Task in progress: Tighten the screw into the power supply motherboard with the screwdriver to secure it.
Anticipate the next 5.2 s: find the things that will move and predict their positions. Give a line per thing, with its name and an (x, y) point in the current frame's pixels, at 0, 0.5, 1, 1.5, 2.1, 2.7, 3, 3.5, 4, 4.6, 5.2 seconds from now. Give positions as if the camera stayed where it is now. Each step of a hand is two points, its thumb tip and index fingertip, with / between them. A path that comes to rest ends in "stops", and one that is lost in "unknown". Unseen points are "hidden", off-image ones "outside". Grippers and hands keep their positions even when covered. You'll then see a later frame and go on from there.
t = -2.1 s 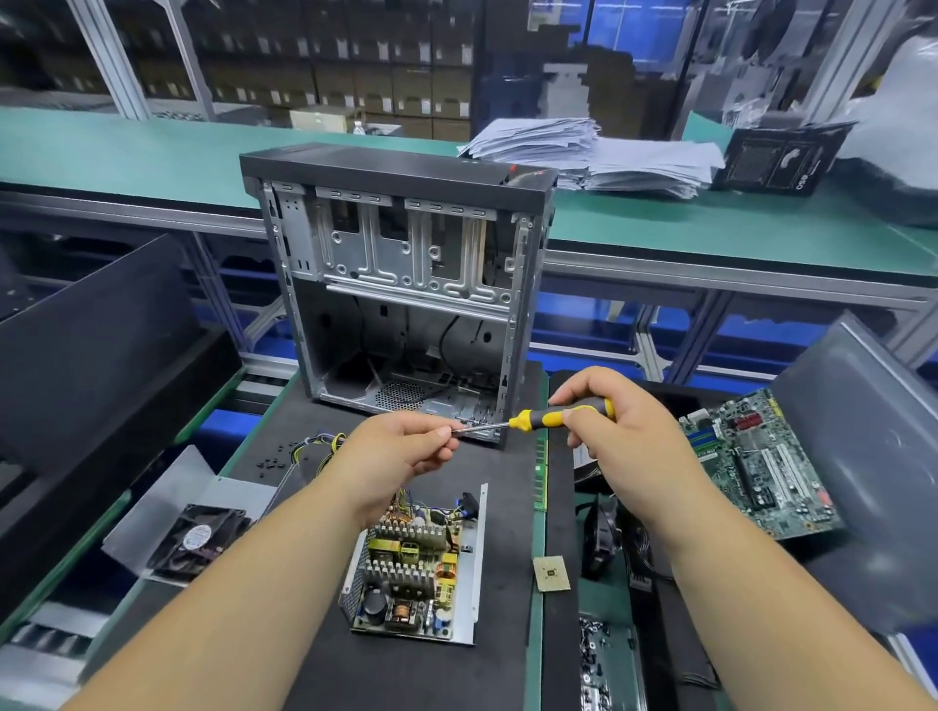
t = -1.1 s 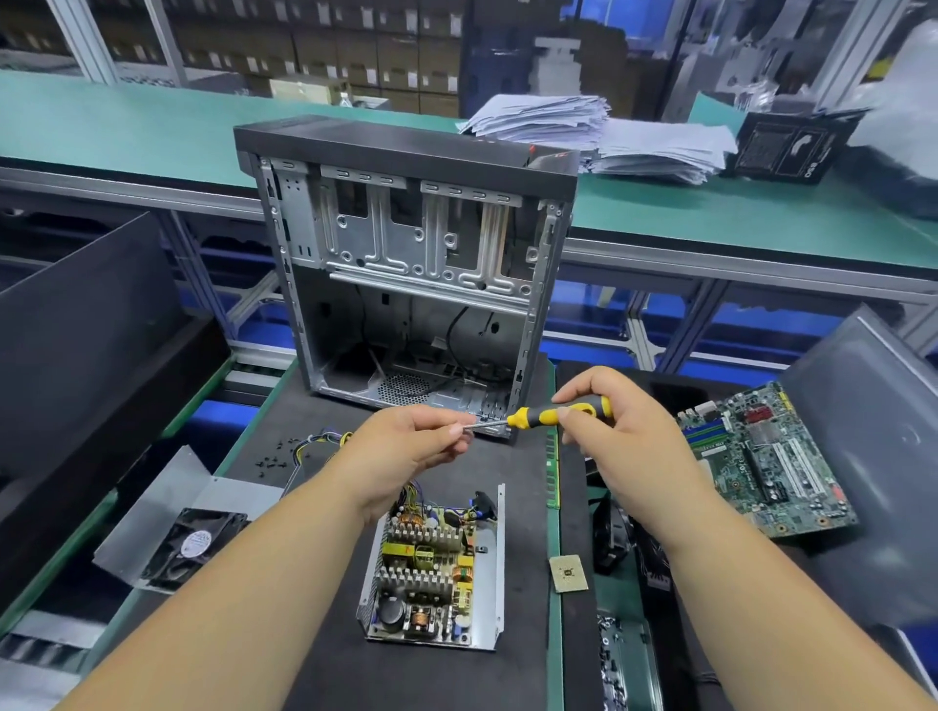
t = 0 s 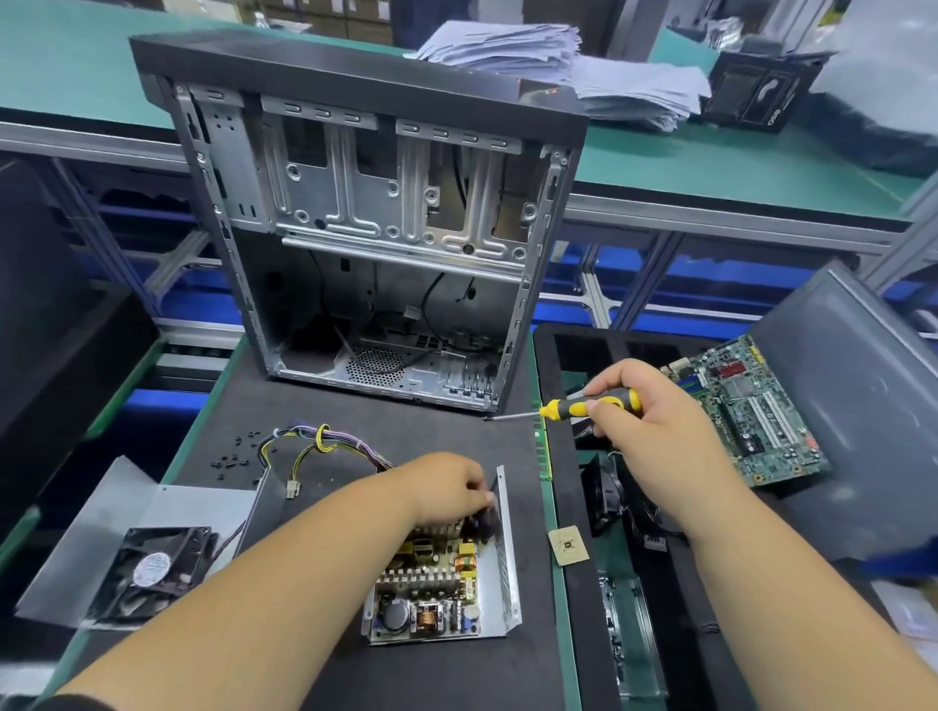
yellow and black screwdriver: (572, 408) (526, 433) (505, 456) (499, 456) (495, 461) (492, 461) (486, 462) (475, 464) (472, 469) (476, 467) (482, 467)
small black screw: (488, 419) (470, 452) (466, 486) (465, 490) hidden hidden hidden hidden hidden hidden hidden
left hand: (493, 496)/(476, 504) (469, 497)/(475, 482) (468, 524)/(442, 498) (451, 535)/(429, 517) (453, 534)/(439, 515) stops
right hand: (590, 401)/(584, 395) (541, 425)/(537, 422) (509, 446)/(509, 442) (503, 446)/(505, 442) (499, 449)/(501, 444) (495, 448)/(495, 445) (487, 449)/(492, 439) (477, 440)/(479, 427) (468, 438)/(470, 423) (461, 436)/(473, 422) (460, 426)/(480, 420)

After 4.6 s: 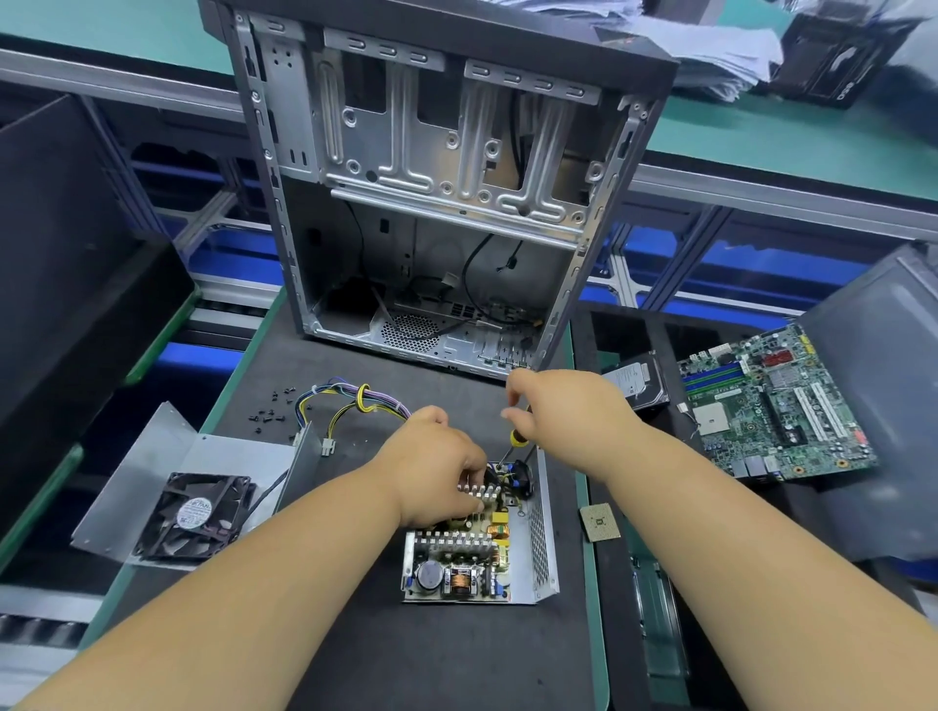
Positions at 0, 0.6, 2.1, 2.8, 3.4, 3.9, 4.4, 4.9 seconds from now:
right hand: (503, 405)/(516, 392) (503, 394)/(522, 390) (522, 415)/(520, 377) (519, 407)/(520, 370) (519, 405)/(527, 387) (509, 419)/(506, 389) (518, 412)/(532, 402) (515, 405)/(539, 401)

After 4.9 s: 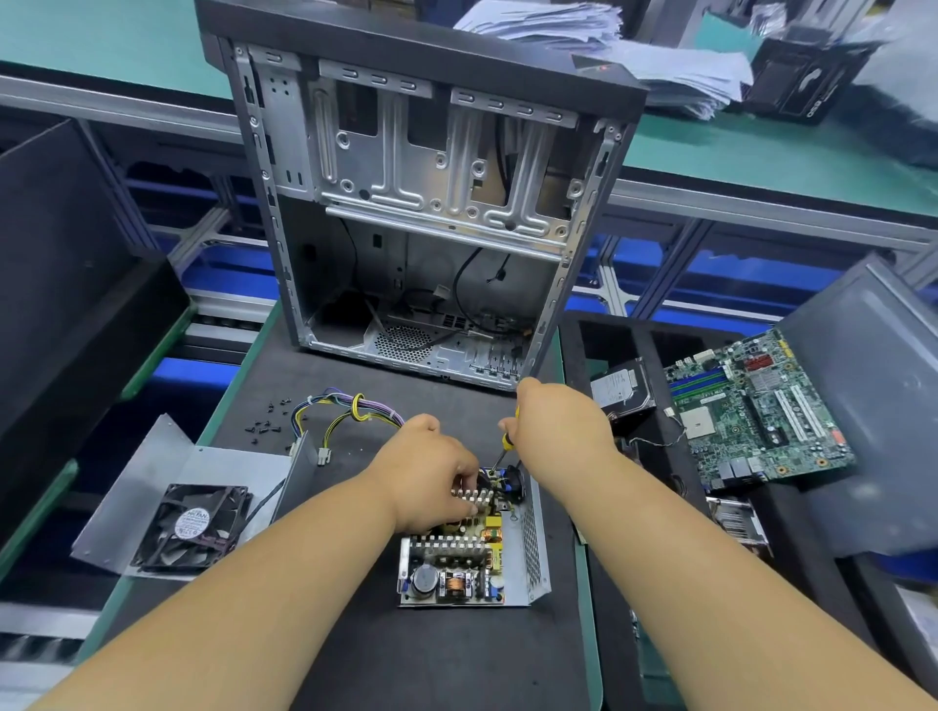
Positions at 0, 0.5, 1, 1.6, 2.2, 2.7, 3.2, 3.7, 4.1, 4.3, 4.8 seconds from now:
yellow and black screwdriver: (507, 443) (510, 444) (503, 397) (313, 356) (286, 375) (275, 309) (311, 326) (424, 368) (614, 453) (667, 502) (675, 507)
small black screw: hidden hidden hidden hidden (244, 401) (182, 337) (232, 351) (331, 385) (488, 451) (528, 489) (534, 490)
left hand: (482, 501)/(465, 485) (483, 504)/(464, 487) (417, 430)/(420, 421) (154, 385)/(159, 384) (166, 392)/(171, 393) (193, 363)/(212, 347) (241, 363)/(256, 355) (334, 388)/(345, 384) (468, 440)/(481, 442) (499, 470)/(512, 471) (508, 477)/(525, 477)
right hand: (505, 412)/(528, 407) (505, 413)/(532, 407) (507, 384)/(515, 389) (323, 352)/(318, 348) (295, 372)/(288, 370) (306, 305)/(285, 294) (341, 319)/(322, 309) (453, 365)/(442, 353) (637, 443)/(638, 447) (694, 493)/(699, 495) (709, 498)/(708, 499)

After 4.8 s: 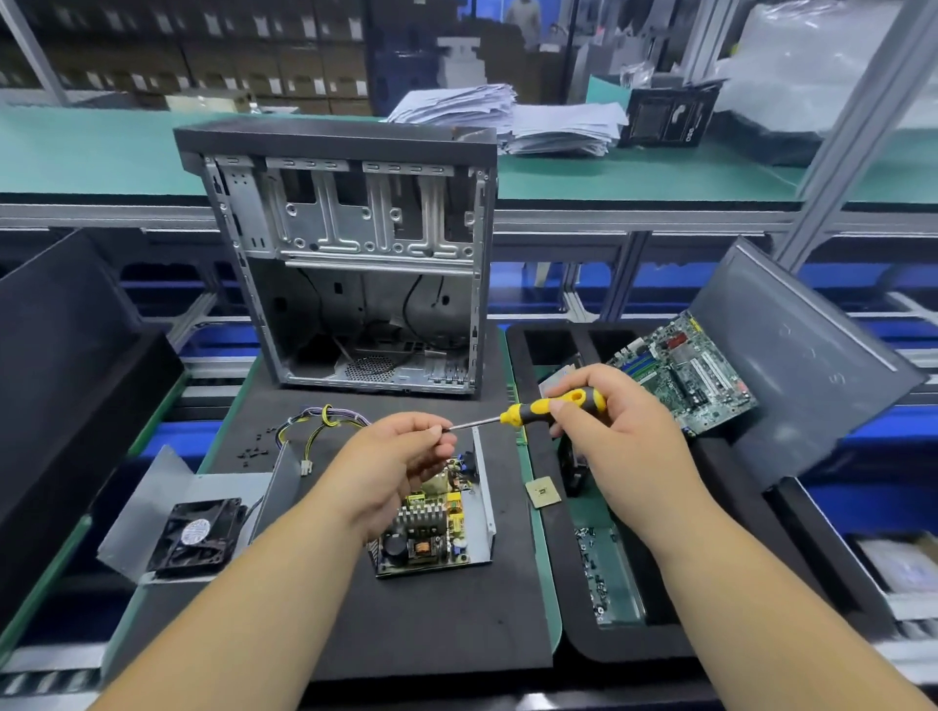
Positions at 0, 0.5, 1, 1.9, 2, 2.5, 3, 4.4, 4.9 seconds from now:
yellow and black screwdriver: (532, 410) (491, 392) (512, 394) (487, 436) (485, 436) (475, 439) (470, 441) (460, 455) (457, 456)
small black screw: (447, 428) (419, 404) (445, 400) (451, 455) (450, 456) hidden hidden hidden hidden
left hand: (438, 434)/(451, 430) (418, 415)/(427, 406) (438, 400)/(442, 394) (467, 459)/(457, 453) (466, 459)/(458, 453) (466, 457)/(458, 452) (465, 455)/(458, 448) stops
right hand: (555, 401)/(549, 398) (517, 400)/(506, 386) (530, 390)/(527, 387) (491, 429)/(492, 429) (489, 429)/(490, 428) (475, 433)/(479, 429) (470, 433)/(472, 427) (457, 425)/(480, 429) (454, 422)/(458, 392)

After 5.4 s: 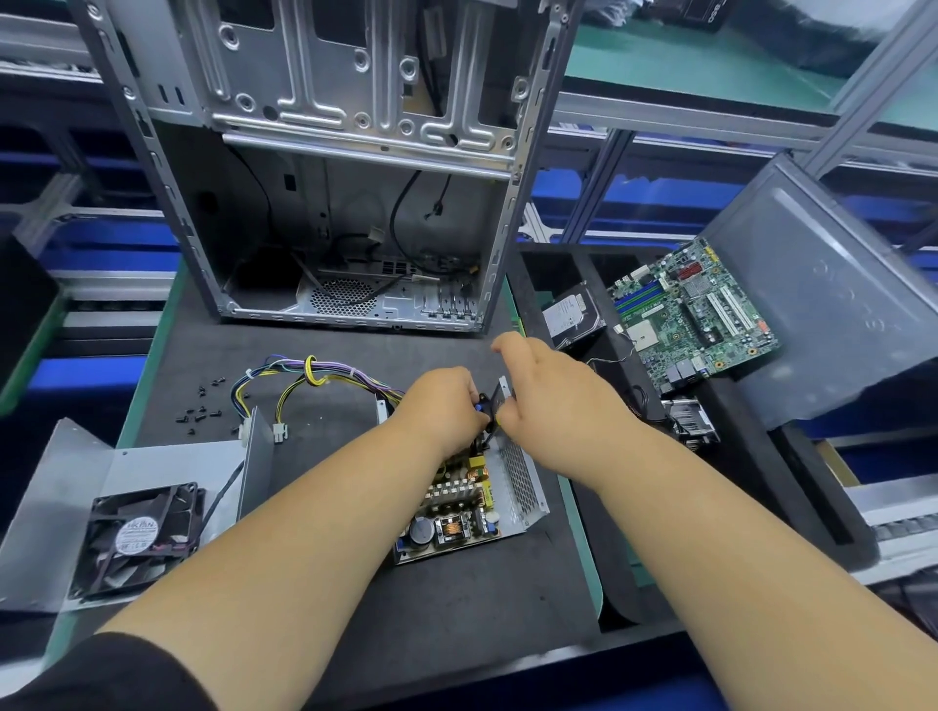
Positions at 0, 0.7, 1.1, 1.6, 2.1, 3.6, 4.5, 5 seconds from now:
right hand: (502, 392)/(496, 349) (492, 390)/(520, 384) (493, 390)/(504, 373) (507, 396)/(507, 378) (492, 385)/(513, 380) (498, 393)/(510, 379) (502, 398)/(499, 382) (500, 401)/(523, 391)

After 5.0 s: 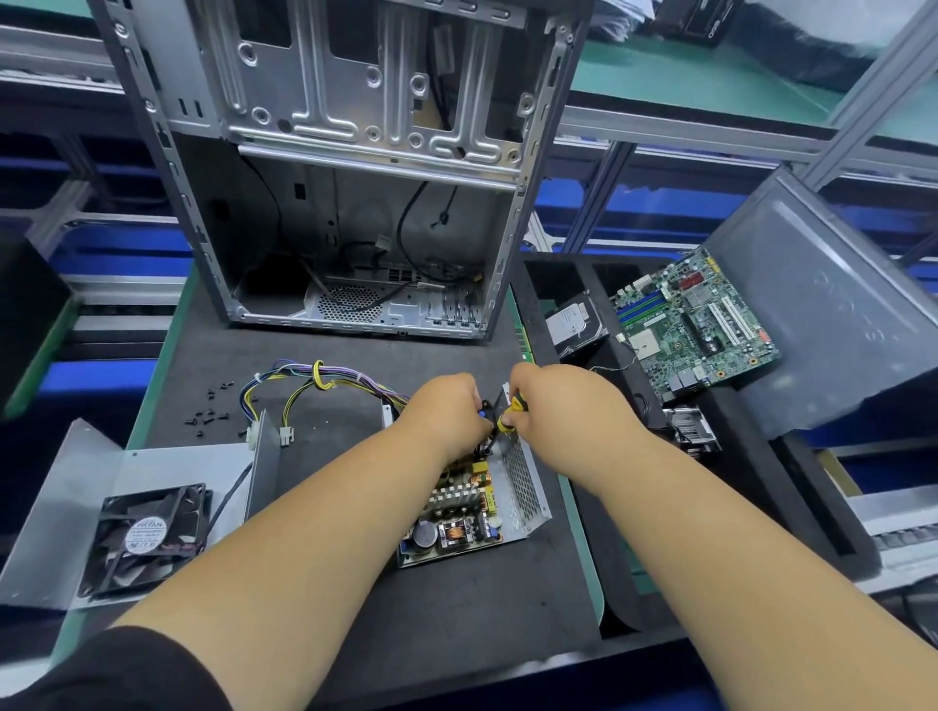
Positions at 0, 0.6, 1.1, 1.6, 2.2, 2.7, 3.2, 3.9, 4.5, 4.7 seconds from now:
yellow and black screwdriver: (506, 421) (505, 421) (506, 411) (570, 381) (416, 352) (266, 312) (259, 331) (247, 277) (439, 267) (562, 309)
small black screw: hidden hidden hidden hidden hidden hidden hidden (185, 322) (327, 319) (429, 357)
left hand: (484, 421)/(474, 409) (483, 421)/(475, 413) (486, 415)/(473, 412) (469, 374)/(471, 369) (187, 430)/(194, 421) (89, 382)/(94, 374) (100, 372)/(105, 364) (126, 354)/(134, 342) (306, 324)/(338, 316) (400, 351)/(425, 347)
right hand: (504, 406)/(526, 397) (502, 405)/(525, 393) (496, 403)/(527, 392) (561, 378)/(579, 378) (433, 347)/(429, 343) (280, 307)/(265, 306) (265, 320)/(259, 326) (268, 264)/(247, 262) (478, 247)/(456, 242) (602, 286)/(587, 286)

